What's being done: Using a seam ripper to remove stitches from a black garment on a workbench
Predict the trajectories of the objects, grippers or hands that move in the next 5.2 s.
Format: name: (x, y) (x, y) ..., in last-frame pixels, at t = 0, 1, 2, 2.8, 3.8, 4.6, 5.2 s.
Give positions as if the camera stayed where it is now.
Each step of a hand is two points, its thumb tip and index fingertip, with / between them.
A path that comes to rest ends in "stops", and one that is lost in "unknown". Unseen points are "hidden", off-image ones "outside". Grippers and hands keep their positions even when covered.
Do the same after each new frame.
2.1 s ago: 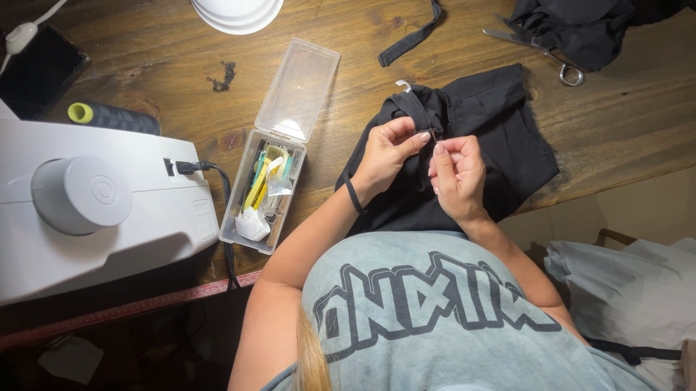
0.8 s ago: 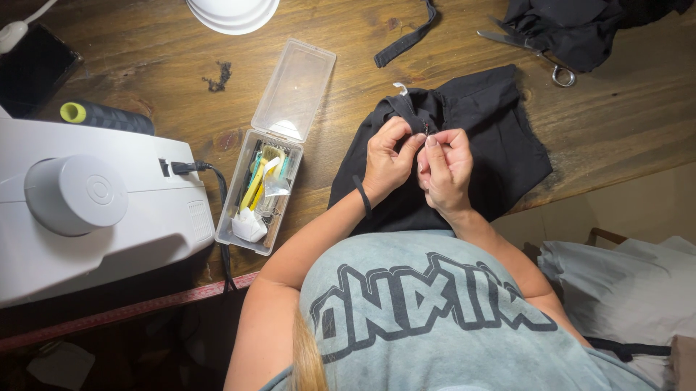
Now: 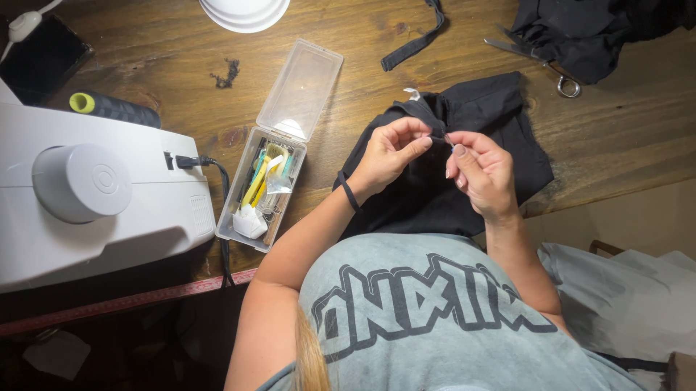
blue seam ripper: (451, 146) (468, 136) (476, 140) (452, 159) (443, 159) (442, 157) (438, 152)
left hand: (429, 137)/(430, 128) (424, 137)/(429, 134) (420, 137)/(422, 142) (422, 139)/(426, 143) stops
right hand: (458, 144)/(450, 137) (448, 130)/(444, 130) (465, 145)/(469, 122) (441, 155)/(440, 152) (442, 161)/(443, 155) (443, 161)/(443, 157) (435, 150)/(437, 147)

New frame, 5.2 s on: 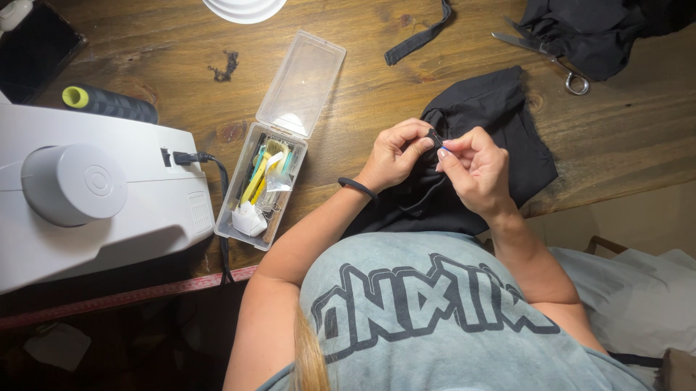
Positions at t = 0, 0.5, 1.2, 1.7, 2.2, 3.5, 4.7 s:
black garment: (435, 176) (437, 174) (439, 174) (435, 176) (438, 171) (435, 174) (452, 176)
blue seam ripper: (446, 151) (444, 150) (450, 152) (449, 155) (451, 153) (445, 147) (484, 126)
right hand: (443, 148)/(444, 146) (446, 154)/(448, 154) (450, 158)/(452, 157) (448, 147)/(446, 145) (453, 156)/(454, 153) (449, 151)/(447, 146) (470, 125)/(472, 123)

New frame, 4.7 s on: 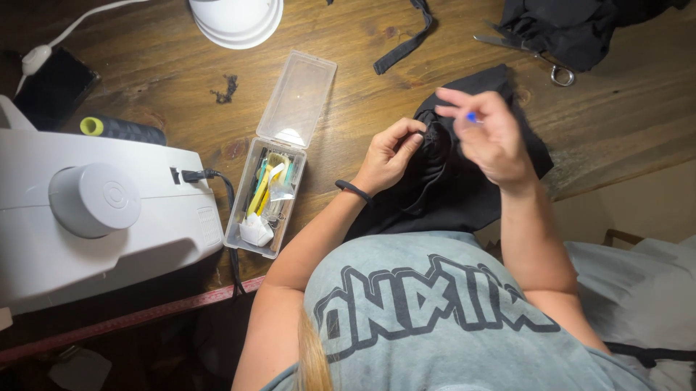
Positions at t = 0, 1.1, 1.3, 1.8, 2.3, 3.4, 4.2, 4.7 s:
black garment: (446, 168) (436, 168) (437, 167) (429, 168) (443, 165) (434, 160) (434, 163) (430, 174)
blue seam ripper: (471, 117) (463, 128) (471, 129) (449, 138) (485, 122) (496, 122) (463, 108) (456, 131)
left hand: (419, 133)/(428, 132) (407, 124)/(415, 136) (406, 127)/(413, 142) (387, 116)/(396, 135) (427, 144)/(419, 112) (401, 112)/(402, 114) (412, 131)/(414, 138) (405, 124)/(409, 130)
right hand: (457, 117)/(460, 116) (437, 133)/(450, 123) (442, 133)/(456, 124) (430, 139)/(439, 132) (456, 119)/(474, 116) (461, 125)/(485, 135) (424, 120)/(452, 121) (423, 144)/(451, 145)

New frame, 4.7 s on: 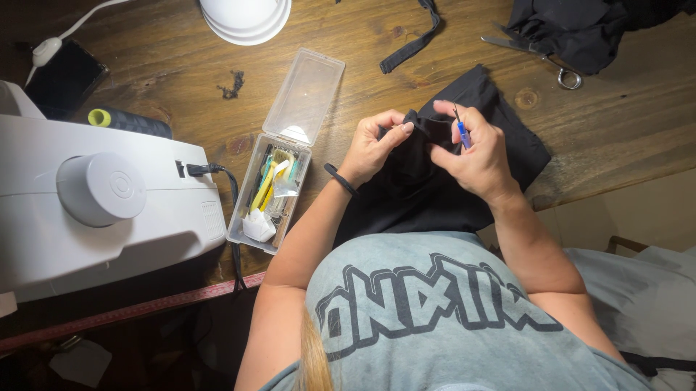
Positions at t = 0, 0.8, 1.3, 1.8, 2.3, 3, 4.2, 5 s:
black garment: (435, 174) (449, 137) (442, 159) (433, 159) (428, 170) (437, 163) (433, 163) (453, 160)
blue seam ripper: (462, 131) (423, 170) (466, 89) (462, 135) (455, 146) (448, 149) (446, 153) (483, 144)
left hand: (411, 124)/(415, 130) (394, 108)/(405, 106) (419, 134)/(423, 123) (410, 128)/(416, 106) (414, 125)/(414, 102) (428, 141)/(425, 113) (432, 146)/(423, 129) (429, 135)/(434, 131)
right hand: (429, 144)/(457, 146) (396, 161)/(411, 169) (431, 90)/(441, 87) (437, 132)/(441, 123) (430, 146)/(436, 141) (450, 149)/(450, 148) (454, 147)/(448, 145) (479, 143)/(493, 137)

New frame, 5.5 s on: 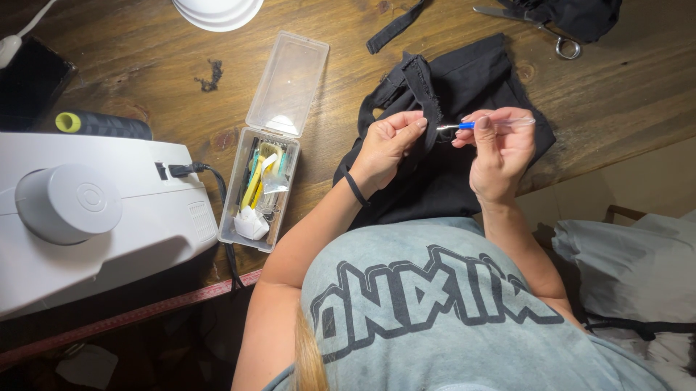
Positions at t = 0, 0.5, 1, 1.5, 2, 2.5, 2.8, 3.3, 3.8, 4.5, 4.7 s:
blue seam ripper: (478, 125) (480, 125) (477, 124) (477, 127) (469, 126) (462, 127) (497, 129) (485, 123) (479, 122) (453, 146) (453, 143)
left hand: (424, 122)/(428, 116) (420, 122)/(424, 114) (417, 122)/(421, 116) (419, 123)/(421, 118) (421, 124)/(423, 119) (438, 136)/(434, 122) (430, 132)/(427, 126) (428, 125)/(426, 121) (431, 130)/(428, 121) (436, 135)/(432, 125) (435, 137)/(430, 131)
right hand: (488, 116)/(491, 116) (488, 118)/(490, 118) (484, 117)/(486, 118) (484, 119)/(488, 120) (481, 118)/(480, 120) (476, 117)/(469, 122) (519, 118)/(503, 118) (497, 116)/(493, 115) (493, 114)/(489, 114) (452, 147)/(455, 142) (450, 143)/(450, 138)

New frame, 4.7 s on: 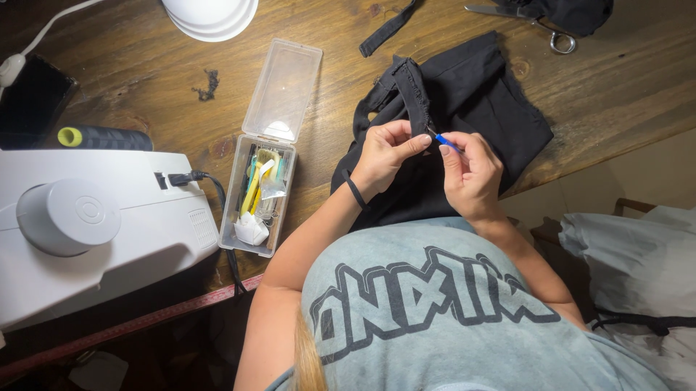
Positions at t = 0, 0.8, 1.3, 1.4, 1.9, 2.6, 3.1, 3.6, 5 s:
blue seam ripper: (447, 143) (439, 143) (464, 111) (450, 110) (444, 106) (436, 104) (459, 93) (479, 108) (449, 117)
left hand: (430, 137)/(425, 132) (427, 134)/(428, 133) (420, 127)/(426, 122) (418, 127)/(420, 119) (420, 135)/(418, 123) (417, 137)/(418, 140) (416, 132)/(420, 134) (418, 134)/(426, 138) (423, 139)/(430, 144)
right hand: (444, 143)/(443, 139) (445, 148)/(441, 147) (442, 138)/(443, 126) (432, 137)/(437, 126) (427, 132)/(432, 126) (431, 130)/(433, 128) (451, 118)/(443, 113) (484, 103)/(465, 102) (444, 104)/(448, 110)

